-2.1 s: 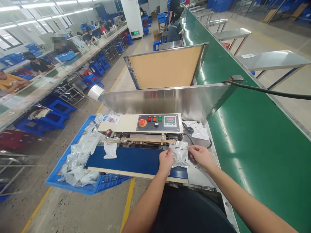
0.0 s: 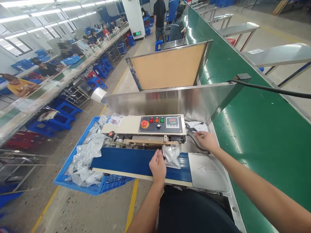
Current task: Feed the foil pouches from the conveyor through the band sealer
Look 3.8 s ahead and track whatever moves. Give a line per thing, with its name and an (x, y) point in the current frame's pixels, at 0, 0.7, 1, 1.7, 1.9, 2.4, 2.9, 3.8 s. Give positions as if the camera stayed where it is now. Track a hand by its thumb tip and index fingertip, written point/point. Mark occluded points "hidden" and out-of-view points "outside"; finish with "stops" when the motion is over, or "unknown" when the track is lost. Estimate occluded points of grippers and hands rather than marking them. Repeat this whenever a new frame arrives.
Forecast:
white foil pouch: (172, 156) (139, 152) (139, 152) (139, 152) hidden hidden hidden hidden
white foil pouch: (201, 128) (197, 153) (197, 158) (157, 153) (157, 153) (157, 153) (157, 153) hidden
white foil pouch: (193, 124) (193, 124) (193, 124) (193, 128) (199, 127) (202, 160) (172, 156) (131, 153)
white foil pouch: hidden hidden hidden hidden hidden hidden (189, 130) (202, 162)
left hand: (162, 151)/(160, 150) (190, 152)/(193, 150) (186, 152)/(188, 164) (152, 163)/(155, 160) (173, 157)/(175, 153) (194, 155)/(195, 166) (163, 149)/(166, 153) (196, 158)/(199, 167)
right hand: (193, 135)/(194, 136) (198, 156)/(198, 154) (199, 150)/(207, 160) (195, 125)/(195, 127) (201, 130)/(202, 132) (203, 154)/(204, 160) (192, 134)/(191, 135) (209, 160)/(205, 156)

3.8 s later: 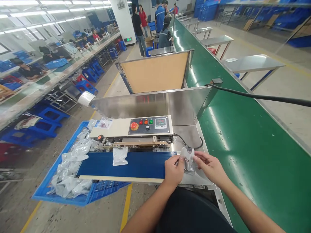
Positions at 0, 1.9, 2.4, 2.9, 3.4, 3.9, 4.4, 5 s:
white foil pouch: (188, 159) (60, 151) (60, 151) (60, 151) (60, 151) (60, 151) hidden hidden
heap of sealed foil pouches: (72, 170) (86, 160) (94, 158) (88, 157) (94, 155) (89, 158) hidden hidden
left hand: (183, 156)/(186, 165) (104, 154)/(105, 141) (110, 140)/(112, 129) (82, 183)/(86, 176) (88, 161)/(90, 157) (66, 172)/(66, 167) (145, 179)/(148, 169) outside/(238, 228)
right hand: (193, 156)/(191, 154) (105, 167)/(115, 163) unknown

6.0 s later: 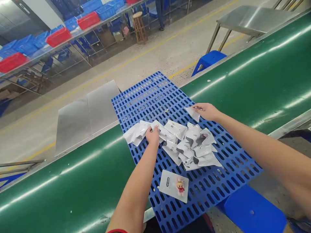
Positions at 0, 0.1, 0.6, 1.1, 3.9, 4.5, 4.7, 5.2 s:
small pink toy figure: (180, 186) (180, 186) (180, 186) (180, 186) (180, 186) (180, 186) (180, 186) (260, 99)
right hand: (193, 110)/(191, 110) (200, 114)/(195, 114) (205, 166)/(198, 133) (195, 154)/(199, 130) unknown

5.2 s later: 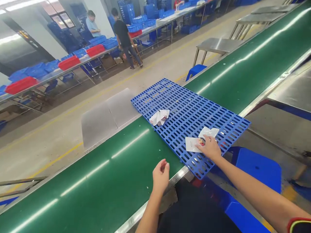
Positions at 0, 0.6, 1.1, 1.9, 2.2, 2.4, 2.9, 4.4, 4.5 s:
flat foil pouch with black logo: (194, 144) (194, 144) (194, 144) (196, 143) (197, 143) (198, 142) (192, 144) (171, 171) (172, 170)
small pink toy figure: (201, 142) (217, 146) (228, 138) (207, 142) (202, 142) (203, 141) (200, 144) (181, 184) (181, 182)
white foil pouch: (209, 133) (209, 133) (211, 130) (192, 126) stops
left hand: (168, 163)/(166, 161) (204, 132)/(210, 132) (212, 123)/(214, 127) (193, 141)/(192, 136) (194, 140)/(193, 141) (194, 139)/(196, 144) (192, 144)/(195, 148) (174, 181)/(175, 188) (175, 183)/(175, 185)
right hand: (197, 143)/(203, 136) (213, 143)/(215, 142) (225, 135)/(227, 135) (204, 140)/(203, 140) (201, 139)/(199, 140) (202, 139)/(201, 141) (193, 142)/(193, 144) (177, 184)/(178, 187) (178, 183)/(180, 187)

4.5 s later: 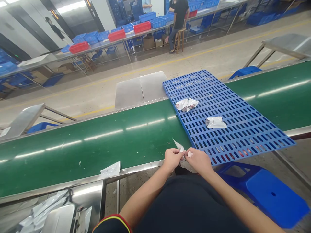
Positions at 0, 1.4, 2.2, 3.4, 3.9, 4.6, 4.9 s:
flat foil pouch with black logo: (180, 149) (186, 156) (187, 155) (199, 91) hidden hidden hidden
small bunch of foil pouches: (187, 104) (187, 104) (187, 104) (188, 107) (171, 120) (140, 144) (67, 188)
white foil pouch: (111, 170) (111, 170) (111, 170) (111, 170) (157, 164) (121, 188) outside
right hand: (186, 153)/(187, 157) (186, 152)/(185, 148) (187, 157)/(188, 154) (196, 105)/(184, 101) unknown

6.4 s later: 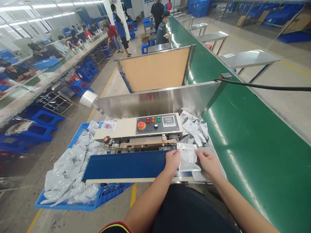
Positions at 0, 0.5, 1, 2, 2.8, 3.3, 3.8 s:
white foil pouch: (188, 157) (168, 155) (144, 157) (144, 157) hidden hidden hidden
white foil pouch: hidden (195, 131) (192, 127) (189, 157) (168, 155) (144, 156) (144, 156)
white foil pouch: hidden hidden hidden hidden (185, 143) (193, 135) (190, 159)
left hand: (182, 148)/(180, 157) (157, 150)/(158, 152) (189, 153)/(193, 155) (184, 150)/(186, 155) (155, 149)/(156, 148) (177, 156)/(178, 152) (187, 154)/(191, 156)
right hand: (194, 149)/(196, 155) (190, 129)/(192, 129) (189, 125)/(191, 125) (191, 156)/(191, 158) (186, 135)/(187, 138) (197, 133)/(199, 136) (195, 154)/(193, 157)

